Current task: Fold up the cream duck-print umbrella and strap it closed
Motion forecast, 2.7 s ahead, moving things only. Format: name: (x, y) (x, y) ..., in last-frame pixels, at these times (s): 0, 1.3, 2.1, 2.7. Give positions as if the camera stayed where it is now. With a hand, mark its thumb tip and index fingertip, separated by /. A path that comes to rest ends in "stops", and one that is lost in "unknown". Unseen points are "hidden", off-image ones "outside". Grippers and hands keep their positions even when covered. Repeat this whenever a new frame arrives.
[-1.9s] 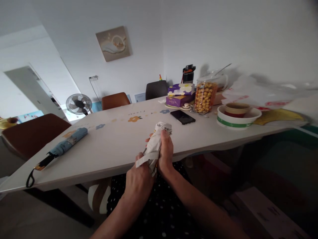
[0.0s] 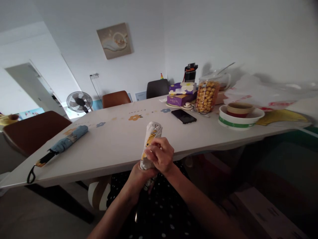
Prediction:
cream duck-print umbrella: (149, 158) (149, 150) (151, 150) (144, 138)
left hand: (158, 170)/(155, 169) (156, 166)/(145, 158) (149, 167)/(143, 155) (137, 156)/(136, 143)
right hand: (147, 149)/(148, 151) (159, 134)/(157, 146) (148, 131)/(159, 126) (155, 108)/(153, 113)

